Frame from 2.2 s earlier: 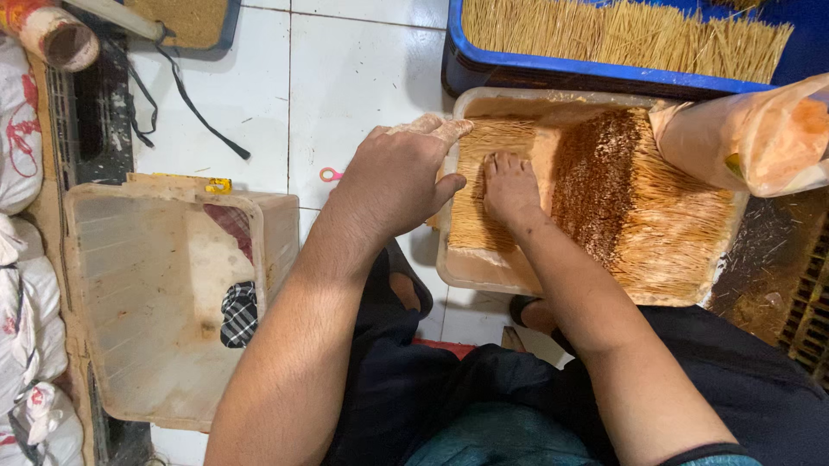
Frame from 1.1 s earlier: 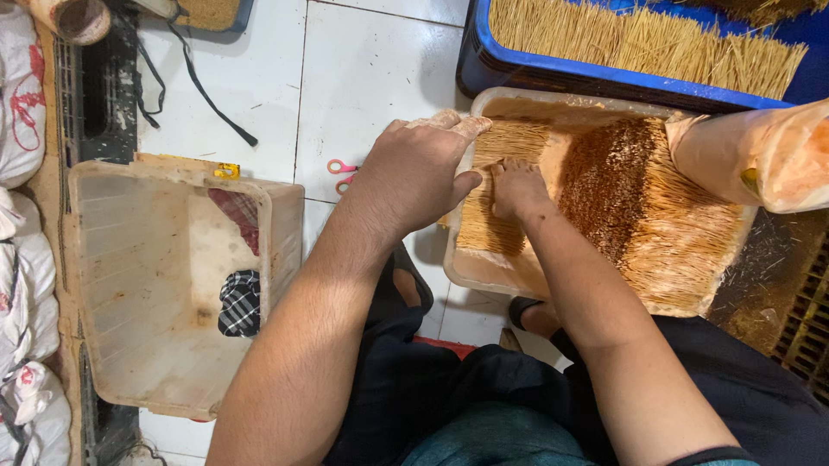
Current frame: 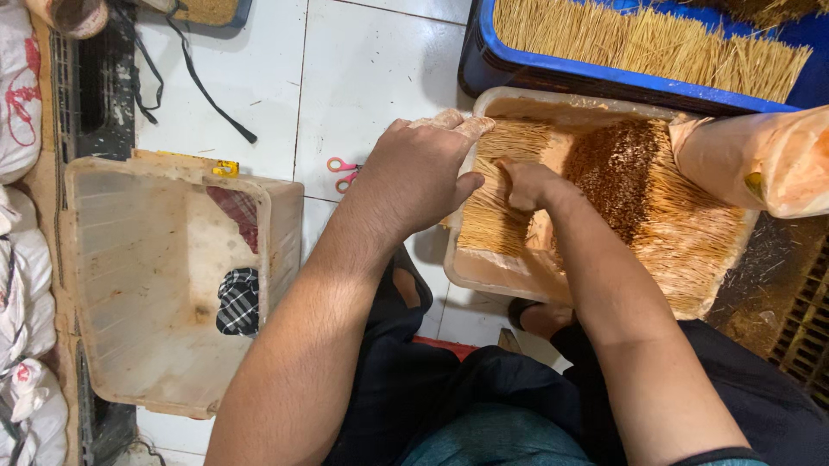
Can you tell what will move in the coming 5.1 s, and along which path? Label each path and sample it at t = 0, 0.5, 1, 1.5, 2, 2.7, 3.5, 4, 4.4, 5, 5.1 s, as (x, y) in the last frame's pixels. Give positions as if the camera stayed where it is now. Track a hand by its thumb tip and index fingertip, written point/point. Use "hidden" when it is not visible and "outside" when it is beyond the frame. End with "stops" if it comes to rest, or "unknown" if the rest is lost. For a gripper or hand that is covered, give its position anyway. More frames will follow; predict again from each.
left hand: (483, 178)/(479, 124) (475, 183)/(461, 153) (477, 182)/(459, 158) (479, 179)/(479, 124) (479, 179)/(476, 126) (476, 177)/(478, 122) (481, 175)/(482, 116) (480, 178)/(479, 117) (477, 182)/(480, 120) (486, 180)/(492, 116) (484, 185)/(485, 120)
right hand: (512, 199)/(498, 174) (505, 192)/(499, 150) (517, 179)/(503, 169) (522, 167)/(510, 153) (517, 166)/(508, 114) (508, 186)/(511, 133) (525, 157)/(522, 154) (548, 119)/(539, 122) (549, 156)/(534, 167) (541, 184)/(520, 195) (534, 186)/(526, 194)

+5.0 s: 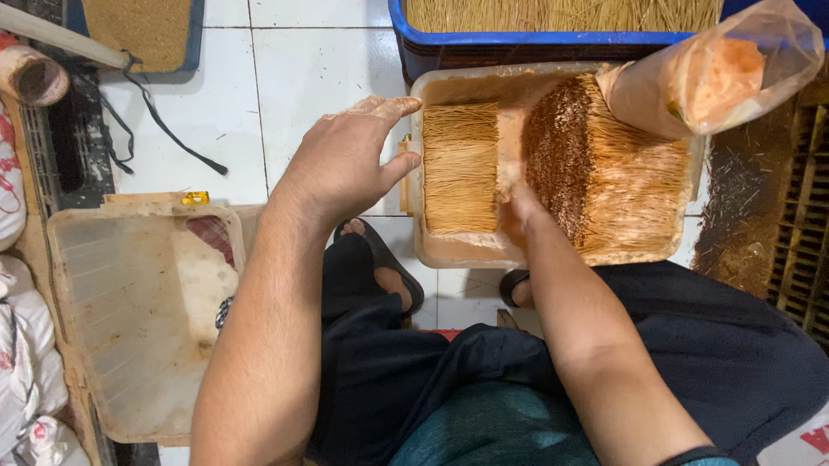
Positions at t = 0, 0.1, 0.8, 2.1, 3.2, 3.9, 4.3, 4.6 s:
left hand: (419, 154)/(413, 95) (419, 160)/(409, 100) (428, 168)/(423, 109) (440, 153)/(435, 93) (440, 155)/(438, 94) (443, 158)/(440, 98) stops
right hand: (507, 164)/(494, 181) (500, 167)/(497, 178) (530, 149)/(528, 130) (519, 89)/(516, 88) (468, 151)/(460, 135) (689, 71)/(694, 62) (519, 170)/(516, 165) (527, 135)/(519, 136)

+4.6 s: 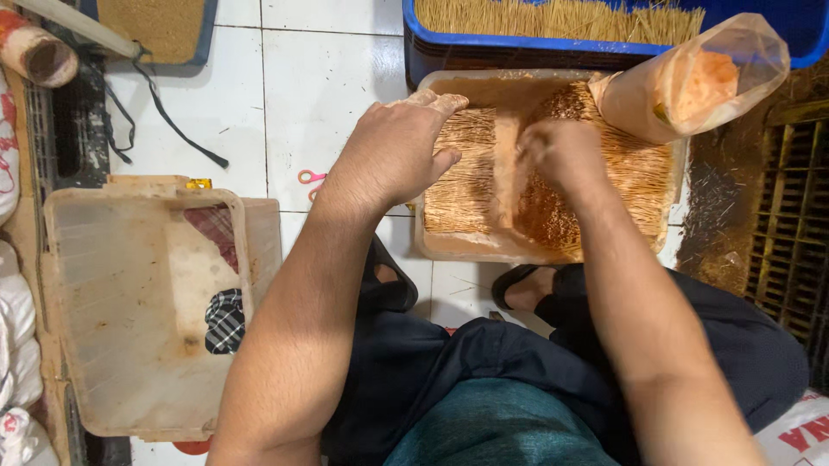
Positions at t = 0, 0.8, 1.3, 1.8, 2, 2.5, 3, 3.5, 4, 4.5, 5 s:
bundle of thin yellow sticks: hidden hidden hidden outside outside outside outside outside outside outside (514, 151)
left hand: (457, 158)/(456, 97) (448, 172)/(447, 119) (436, 145)/(434, 88) (470, 82)/(448, 20) (520, 29)/outside outside outside/(521, 1) outside outside outside (470, 161)/(435, 161)
right hand: (531, 143)/(524, 144) (478, 186)/(490, 195) (638, 53)/(653, 18) outside outside outside/(623, 3) (584, 4)/(611, 12) outside outside outside (500, 170)/(487, 119)

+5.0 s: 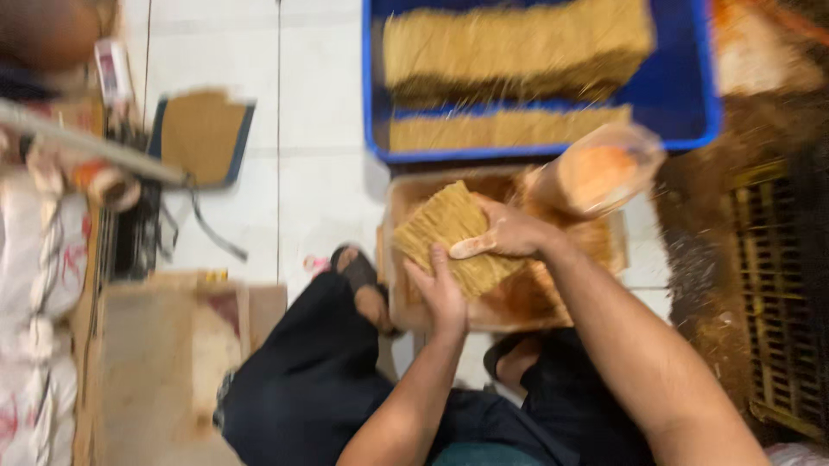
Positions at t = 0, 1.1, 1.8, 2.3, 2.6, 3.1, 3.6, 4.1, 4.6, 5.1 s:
bundle of thin yellow sticks: (456, 242) (443, 230) (449, 224) (444, 228) (439, 218) (429, 194) (439, 191) (442, 189) (457, 260) (462, 259)
left hand: (431, 244)/(405, 241) (463, 273)/(460, 271) (437, 218)/(411, 209) (400, 159)/(356, 117) (443, 160)/(388, 112) (433, 177)/(371, 116) (432, 182)/(372, 115) (437, 181)/(385, 118) (431, 179)/(377, 114) (429, 177)/(376, 111)
right hand: (453, 255)/(448, 202) (477, 177)/(484, 185) (505, 222)/(499, 238) (469, 251)/(467, 245) (430, 266)/(434, 239) (407, 225)/(413, 179) (422, 224)/(427, 200) (425, 250)/(420, 242) (439, 197)/(439, 191) (459, 196)/(458, 183)

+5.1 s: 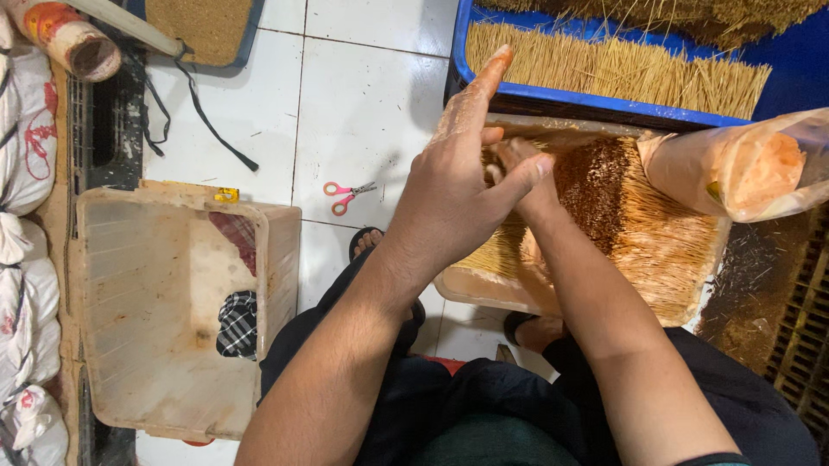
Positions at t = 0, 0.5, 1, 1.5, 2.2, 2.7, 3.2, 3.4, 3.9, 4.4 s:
bundle of thin yellow sticks: (499, 239) (501, 240) (502, 214) (501, 218) (494, 215) (502, 203) (497, 211) (488, 219) (483, 231) (490, 218)
left hand: (548, 159)/(501, 52) (548, 158)/(505, 51) (545, 151)/(500, 44) (552, 161)/(511, 52) (544, 172)/(501, 76) (548, 168)/(494, 66) (544, 159)/(490, 51) (528, 169)/(483, 61) (521, 161)/(478, 55) (518, 155)/(478, 56)
right hand: (496, 163)/(496, 148) (477, 170)/(476, 179) (544, 143)/(532, 146) (553, 177)/(536, 188) (530, 201)/(529, 215) (474, 240)/(472, 231) (472, 224)/(474, 219) (488, 214)/(491, 210) (472, 174)/(481, 158) (484, 165)/(488, 172)

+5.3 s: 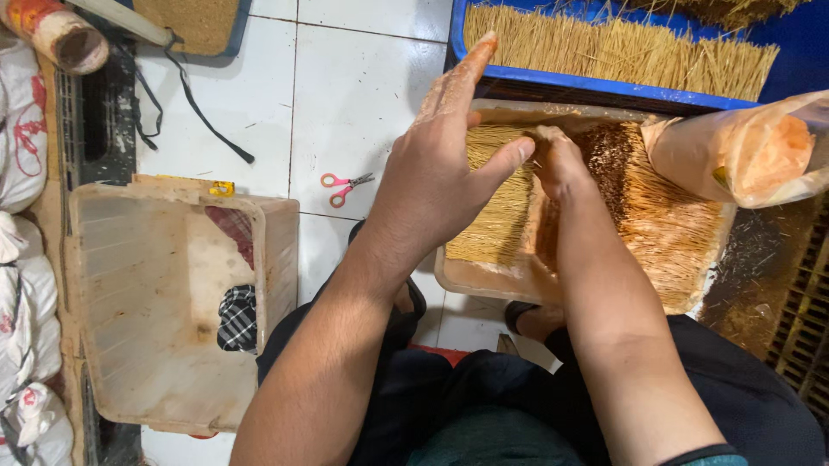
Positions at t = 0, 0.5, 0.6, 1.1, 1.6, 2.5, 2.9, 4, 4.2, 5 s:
left hand: (527, 147)/(484, 42) (545, 151)/(506, 41) (550, 155)/(504, 49) (550, 165)/(509, 67) (552, 196)/(526, 78) (544, 146)/(532, 103) (487, 156)/(467, 110) (434, 167)/(453, 133) (432, 170)/(452, 133) (440, 167)/(452, 129)
right hand: (547, 125)/(531, 124) (549, 170)/(526, 176) (548, 176)/(523, 183) (528, 195)/(531, 199) (564, 173)/(567, 156) (768, 133)/(779, 109) (537, 190)/(537, 179) (488, 198)/(490, 191) (520, 201)/(522, 197) (485, 199)/(482, 169)

